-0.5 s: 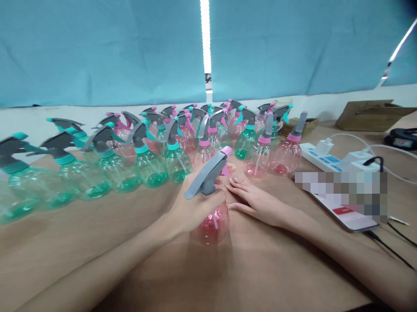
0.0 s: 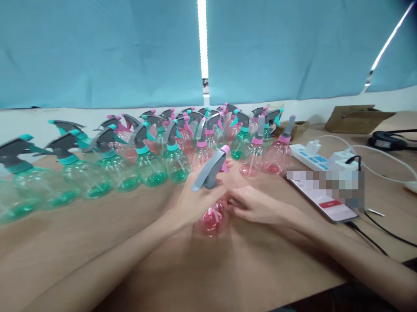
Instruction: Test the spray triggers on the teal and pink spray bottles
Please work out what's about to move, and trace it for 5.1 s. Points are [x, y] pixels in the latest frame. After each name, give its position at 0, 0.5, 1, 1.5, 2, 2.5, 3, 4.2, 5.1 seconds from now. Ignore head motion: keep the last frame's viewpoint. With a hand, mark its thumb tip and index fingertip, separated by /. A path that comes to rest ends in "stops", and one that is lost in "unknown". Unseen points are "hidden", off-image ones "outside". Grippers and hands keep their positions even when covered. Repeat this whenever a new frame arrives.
pink spray bottle with grey trigger: [212, 195] [241, 191] [249, 191] [234, 165] [229, 155] [227, 152] stops
pink spray bottle with grey trigger: [255, 150] [255, 150] [255, 150] [255, 150] [255, 150] [255, 150] [255, 150] [269, 175] [208, 211]
left hand: [220, 186]/[224, 179] [250, 178]/[253, 163] [265, 194]/[254, 162] [216, 211]/[223, 205] [216, 211]/[223, 202] [216, 212]/[223, 203] [215, 213]/[222, 204] [224, 201]/[223, 191] [222, 190]/[229, 178]
right hand: [231, 207]/[217, 204] [237, 231]/[238, 186] [243, 225]/[253, 186] [231, 180]/[240, 154] [227, 167]/[235, 157] [224, 163]/[234, 151] [247, 160]/[247, 162] [261, 180]/[270, 169] [210, 235]/[210, 196]

